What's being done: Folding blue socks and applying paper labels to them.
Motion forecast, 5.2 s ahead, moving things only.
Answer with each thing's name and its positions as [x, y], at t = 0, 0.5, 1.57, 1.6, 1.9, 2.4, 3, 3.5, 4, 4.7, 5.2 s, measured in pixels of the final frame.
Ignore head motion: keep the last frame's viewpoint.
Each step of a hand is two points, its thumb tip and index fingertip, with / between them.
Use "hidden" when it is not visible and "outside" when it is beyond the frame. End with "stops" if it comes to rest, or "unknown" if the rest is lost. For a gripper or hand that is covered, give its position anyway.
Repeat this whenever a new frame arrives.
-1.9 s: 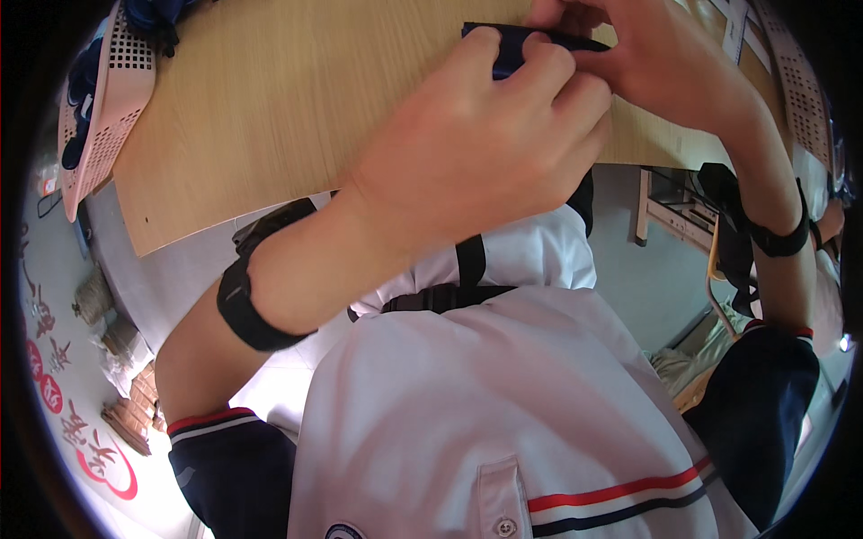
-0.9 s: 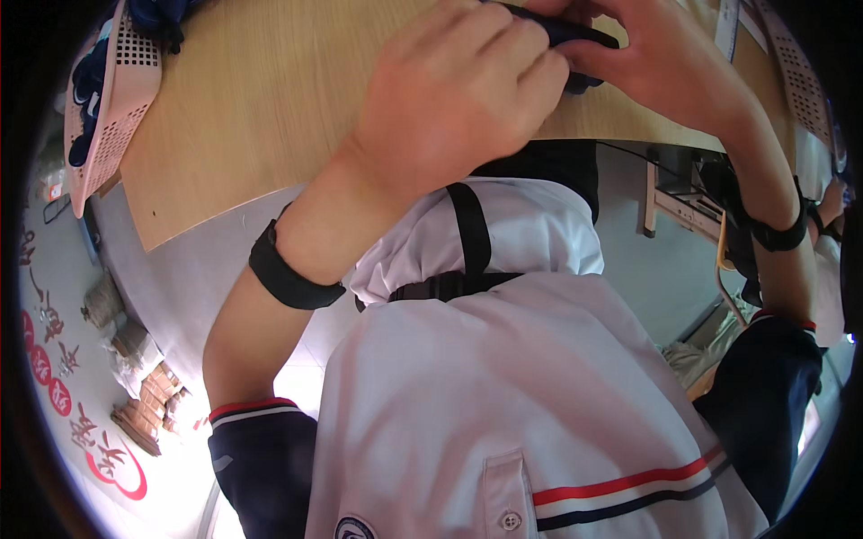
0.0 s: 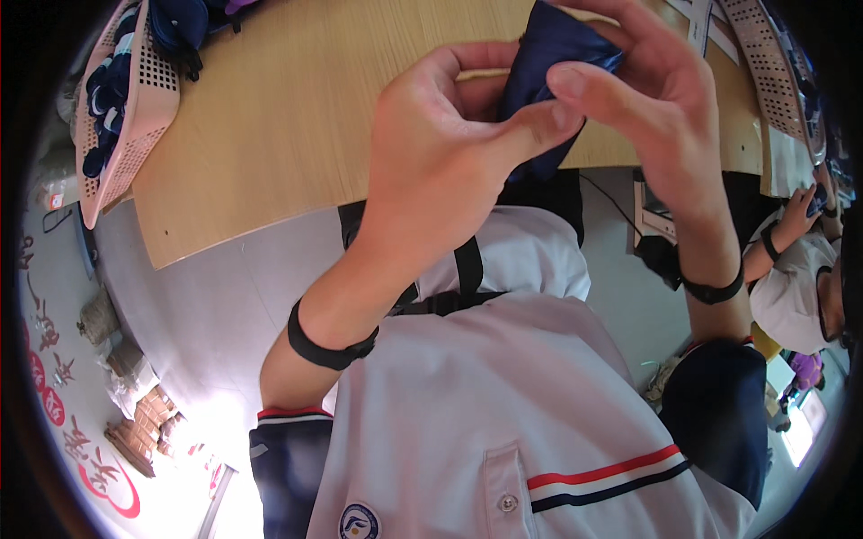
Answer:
navy satin-wrapped sock roll: [554, 84] [541, 62] [492, 75] [491, 73] [508, 64] [582, 107] [592, 156] [523, 71] [529, 55] [544, 14] outside
white paper label with blue trim: [700, 24] [700, 24] [635, 16] [633, 15] [625, 37] [714, 144] [404, 22] [628, 40] [501, 77] [522, 55] [519, 5]
white paper label with blue trim: hidden hidden outside outside [642, 3] outside stops
left hand: [566, 106]/[505, 59] [565, 78]/[533, 52] [506, 91]/[496, 55] [507, 89]/[497, 53] [527, 89]/[514, 46] [577, 222]/[565, 79] [557, 217]/[547, 95] [514, 81]/[530, 57] [459, 38]/[517, 32] [521, 35]/outside [513, 8]/outside
right hand: [544, 100]/outside [684, 84]/[698, 56] [685, 101]/[676, 74] [695, 96]/[687, 67] [674, 95]/[669, 75] [652, 162]/[652, 136] [615, 63]/[579, 23] outside [584, 38]/outside [562, 41]/outside [555, 23]/outside

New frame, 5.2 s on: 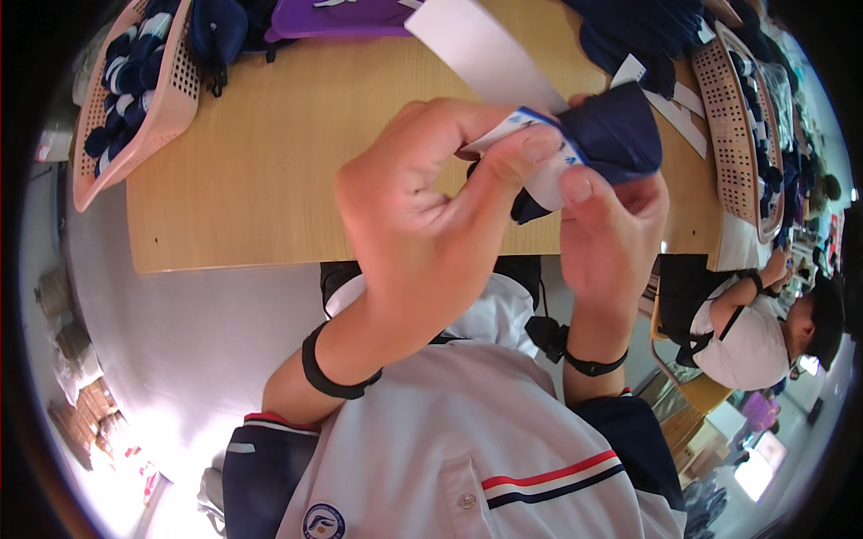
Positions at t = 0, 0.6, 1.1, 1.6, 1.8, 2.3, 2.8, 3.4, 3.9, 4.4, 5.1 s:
navy satin-wrapped sock roll: [587, 148] [646, 190] [649, 181] [612, 125] [589, 131] [573, 122] [605, 173] [564, 198] [534, 134] [642, 153] [425, 198]
white paper label with blue trim: [539, 155] [611, 181] [619, 212] [579, 160] [553, 156] [539, 150] [588, 185] [522, 232] [469, 175] [562, 153] [289, 64]
small white adhesive backing scrap: hidden hidden hidden hidden hidden hidden hidden [500, 101] [564, 210] outside hidden
left hand: [535, 155]/[527, 126] [563, 175]/[557, 150] [559, 203]/[594, 160] [567, 169]/[604, 103] [567, 185]/[591, 113] [555, 167]/[563, 97] [536, 149]/[554, 111] [480, 120]/[471, 108] [554, 182]/[536, 193] outside [296, 198]/[327, 120]
right hand: [560, 173]/[576, 105] [614, 258]/[619, 130] [613, 246]/[627, 124] [644, 168]/[608, 89] [630, 149]/[588, 87] [615, 120]/[571, 71] [648, 190]/[613, 122] [538, 258]/[559, 148] [557, 132]/[534, 83] [727, 166]/[677, 96] [445, 248]/[384, 211]

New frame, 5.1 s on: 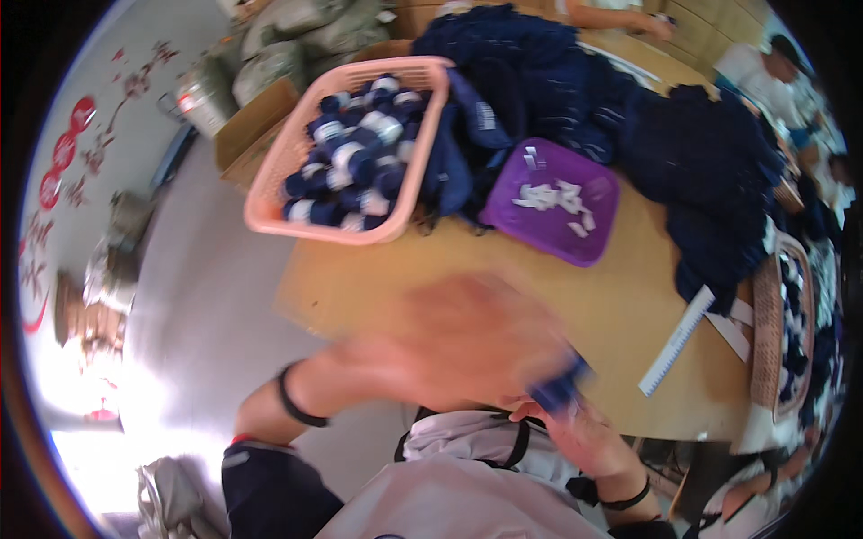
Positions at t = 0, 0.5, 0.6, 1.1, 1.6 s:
navy satin-wrapped sock roll: [556, 380] [287, 127] [301, 132] stops
white paper label with blue trim: [477, 238] [325, 148] [302, 135] stops
flat navy sock: hidden [646, 128] [652, 134] [701, 150] [593, 329]
left hand: [509, 366]/[551, 340] [300, 121]/[284, 96] [322, 139]/[309, 101] [359, 301]/[351, 247] [551, 408]/[580, 373]
right hand: [567, 413]/[528, 380] [644, 73]/[642, 73] [638, 80]/[639, 72] [736, 126]/[745, 119] [634, 129]/[639, 117]

